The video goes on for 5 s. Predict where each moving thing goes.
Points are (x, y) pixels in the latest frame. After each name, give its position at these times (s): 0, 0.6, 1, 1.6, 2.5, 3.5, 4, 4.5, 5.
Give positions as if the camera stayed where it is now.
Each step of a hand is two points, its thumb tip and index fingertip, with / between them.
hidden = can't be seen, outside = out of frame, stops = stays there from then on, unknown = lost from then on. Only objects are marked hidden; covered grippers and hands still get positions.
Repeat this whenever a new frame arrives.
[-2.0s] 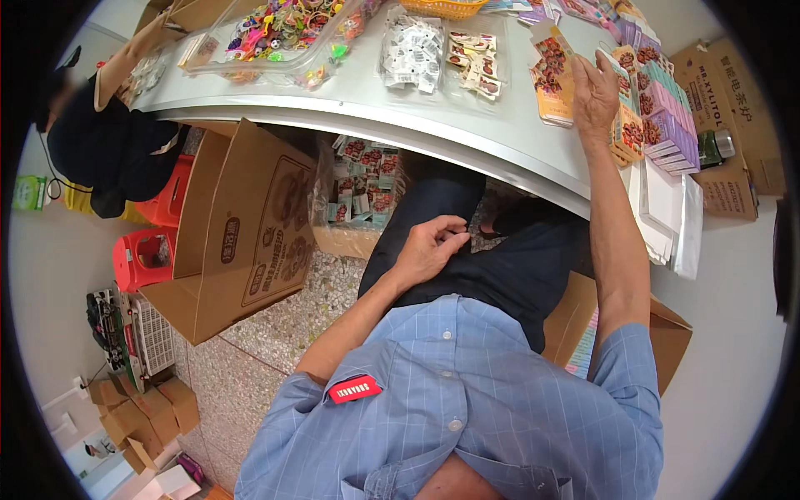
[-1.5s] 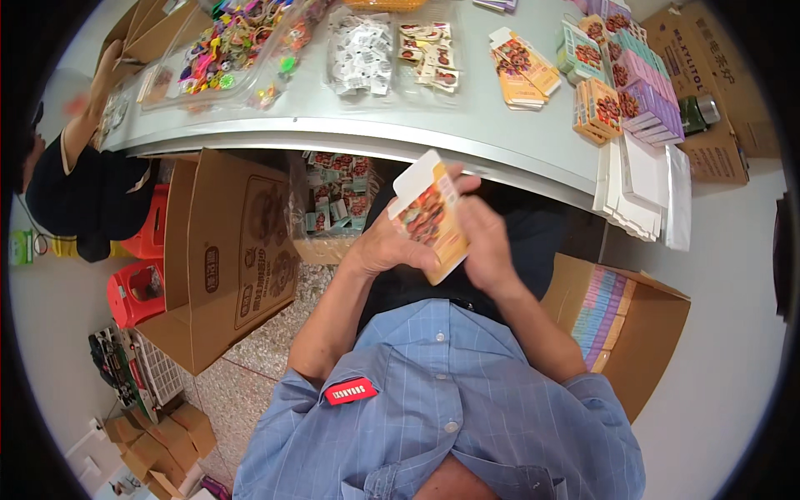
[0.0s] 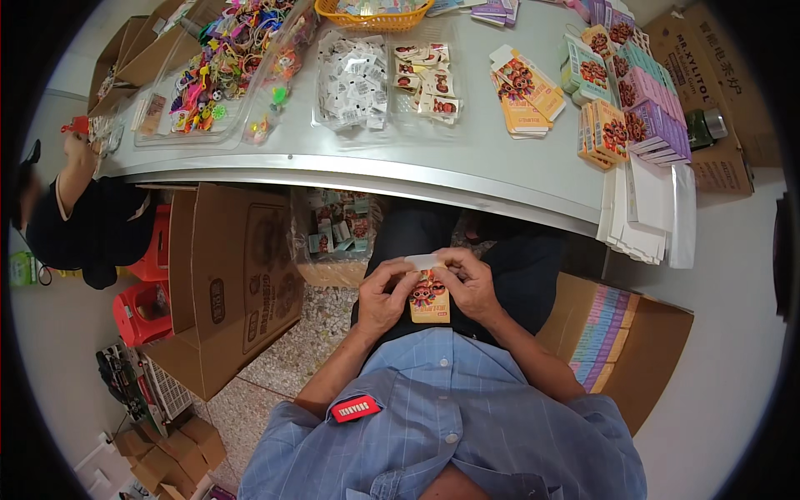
orange printed small carton: (428, 291) (429, 302) (430, 298) (431, 301) (381, 249) (373, 225) (372, 222) (392, 193) (396, 196)
small cream printed sachet: hidden hidden hidden hidden hidden hidden (415, 48) (425, 86) hidden
left hand: (414, 277)/(410, 262) (417, 290)/(421, 278) (417, 280)/(421, 269) (415, 288)/(422, 281) (377, 253)/(378, 238) (373, 229)/(373, 218) (372, 225)/(373, 214) (398, 211)/(384, 186) (408, 214)/(396, 184)
right hand: (436, 273)/(436, 269) (441, 291)/(434, 279) (439, 281)/(434, 269) (442, 292)/(436, 278) (484, 115)/(488, 92) (423, 55)/(419, 55) (420, 51)/(428, 47) (439, 80)/(431, 80) (407, 181)/(401, 174)

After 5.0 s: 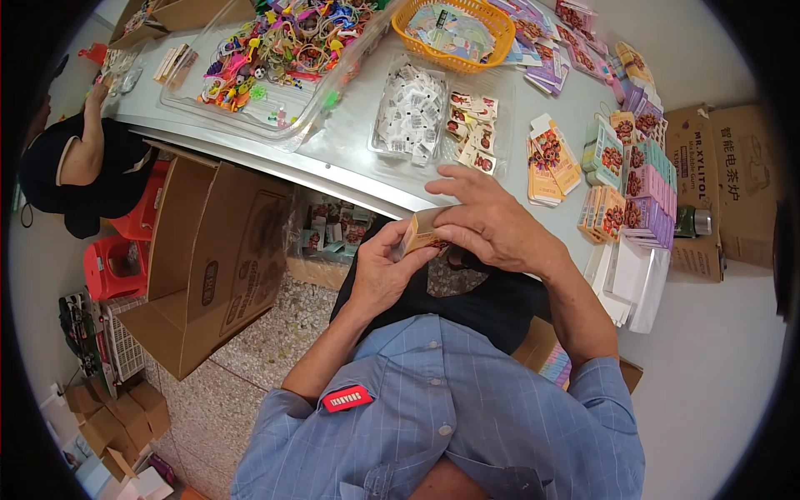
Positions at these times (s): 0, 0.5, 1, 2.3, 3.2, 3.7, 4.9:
orange printed small carton: (424, 232) (416, 222) (405, 219) (417, 199) (417, 200) (429, 223) (438, 227)
shiny picture card: hidden hidden hidden hidden (480, 20) (471, 195) (445, 215)
left hand: (431, 251)/(425, 221) (418, 244)/(411, 215) (408, 239)/(400, 214) (417, 222)/(409, 194) (418, 221)/(410, 194) (427, 243)/(421, 214) (431, 247)/(426, 222)
right hand: (447, 230)/(442, 221) (436, 106)/(433, 82) (441, 109)/(441, 103) (477, 125)/(473, 103) (502, 25)/(500, 23) (510, 185)/(504, 172) (487, 208)/(481, 181)

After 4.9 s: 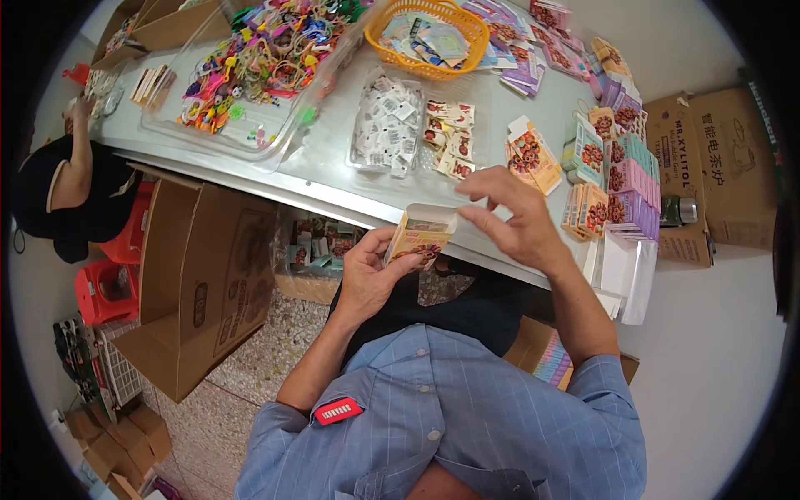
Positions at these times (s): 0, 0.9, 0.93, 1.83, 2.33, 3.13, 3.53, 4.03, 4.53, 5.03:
orange printed small carton: (421, 237) (417, 225) (413, 224) (356, 235) (352, 235) (364, 213) (418, 226) (433, 249) (444, 256) (442, 247)
shiny picture card: (428, 225) (418, 212) (413, 212) (355, 223) (351, 223) (361, 199) hidden hidden hidden hidden
purple cord toy: hidden hidden hidden hidden hidden (338, 80) (419, 212) (435, 240) hidden hidden
left hand: (415, 258)/(408, 233) (411, 247)/(403, 220) (407, 246)/(398, 220) (358, 255)/(347, 234) (355, 252)/(345, 233) (365, 236)/(354, 211) (417, 253)/(407, 216) (437, 269)/(432, 238) (442, 276)/(438, 244) (440, 268)/(434, 238)
right hand: (467, 216)/(460, 189) (449, 197)/(440, 160) (444, 174)/(435, 138) (277, 36)/(276, 42) (266, 31)/(282, 31) (348, 46)/(359, 53) (430, 204)/(439, 203) (457, 242)/(456, 228) (449, 216)/(448, 214) (469, 233)/(469, 214)

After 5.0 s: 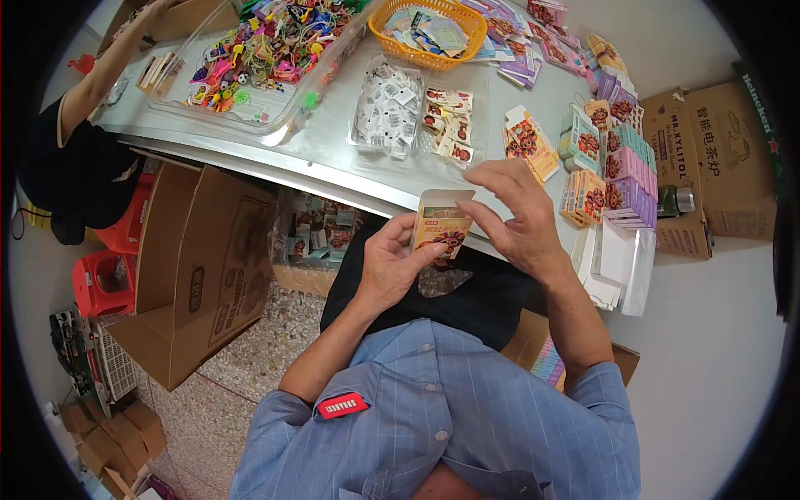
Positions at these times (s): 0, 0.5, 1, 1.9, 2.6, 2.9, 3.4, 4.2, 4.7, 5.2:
orange printed small carton: (441, 226) (422, 244) (389, 301) (387, 303) (386, 304) (394, 299) (393, 301) (391, 305) (391, 294) (599, 199)
left hand: (439, 247)/(433, 217) (421, 264)/(406, 225) (383, 299)/(378, 283) (378, 291)/(381, 282) (377, 283)/(378, 278) (386, 284)/(386, 276) (382, 286)/(386, 279) (383, 300)/(385, 288) (378, 285)/(377, 271) (489, 250)/(486, 220)
right hand: (468, 207)/(468, 187) (464, 234)/(464, 210) (401, 291)/(398, 287) (401, 294)/(397, 284) (399, 290)/(395, 281) (408, 288)/(404, 277) (407, 287)/(400, 280) (407, 298)/(401, 289) (405, 287)/(407, 263) (587, 214)/(610, 194)

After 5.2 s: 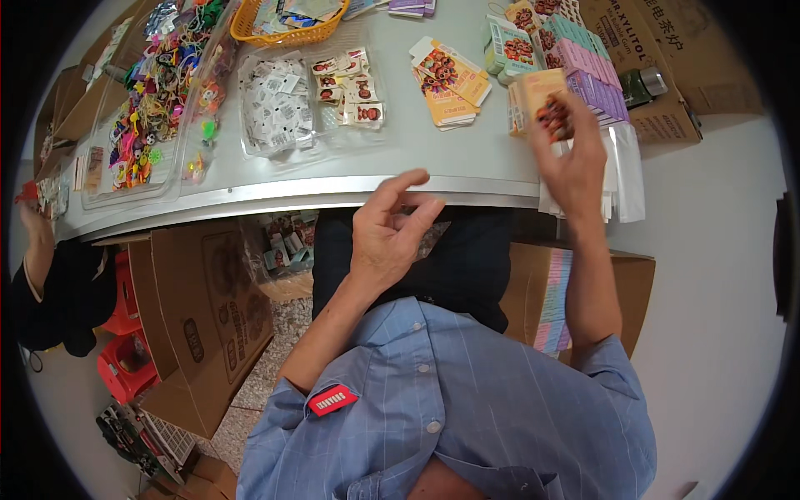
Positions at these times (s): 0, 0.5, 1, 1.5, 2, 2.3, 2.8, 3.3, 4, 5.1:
orange printed small carton: (451, 71) (451, 71) (442, 69) (447, 61) (369, 238) (371, 242) (360, 265) (365, 275) (367, 281) (368, 282)
left hand: (430, 206)/(417, 174) (399, 243)/(396, 231) (399, 235)/(397, 225) (396, 238)/(394, 224) (393, 282)/(394, 189) (374, 233)/(355, 206) (347, 270)/(336, 250) (346, 267)/(340, 253) (350, 271)/(349, 259) (351, 273)/(353, 260)
right hand: (534, 127)/(554, 97) (442, 75)/(456, 38) (442, 78)/(466, 40) (449, 64)/(472, 35) (389, 227)/(366, 231) (381, 251)/(370, 258) (371, 259)/(366, 230) (369, 258)/(362, 239) (371, 266)/(362, 257) (374, 257)/(366, 255)

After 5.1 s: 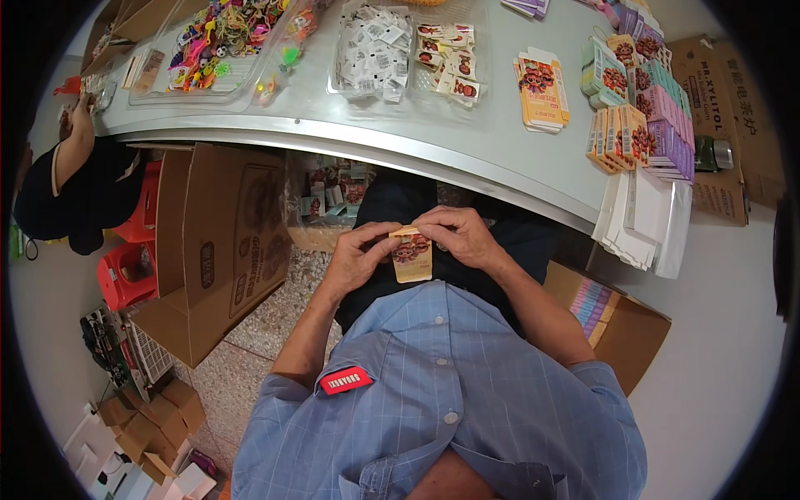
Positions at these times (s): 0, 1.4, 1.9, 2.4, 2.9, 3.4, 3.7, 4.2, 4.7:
orange printed small carton: (411, 255) (412, 256) (410, 256) (418, 203) (393, 183) (396, 161) (394, 140) (439, 152) (454, 164)
shiny picture card: hidden hidden hidden hidden hidden outside outside (459, 108) (466, 140)
left hand: (396, 242)/(400, 229) (407, 238)/(410, 226) (406, 237)/(410, 228) (382, 223)/(356, 188) (386, 195)/(376, 166) (396, 173)/(384, 148) (397, 154)/(386, 128) (433, 168)/(423, 135) (445, 185)/(440, 152)
right hand: (425, 232)/(416, 228) (424, 240)/(416, 226) (423, 240)/(417, 229) (446, 225)/(440, 204) (438, 93)/(437, 44) outside outside (481, 95)/(479, 79) (485, 125)/(478, 99)

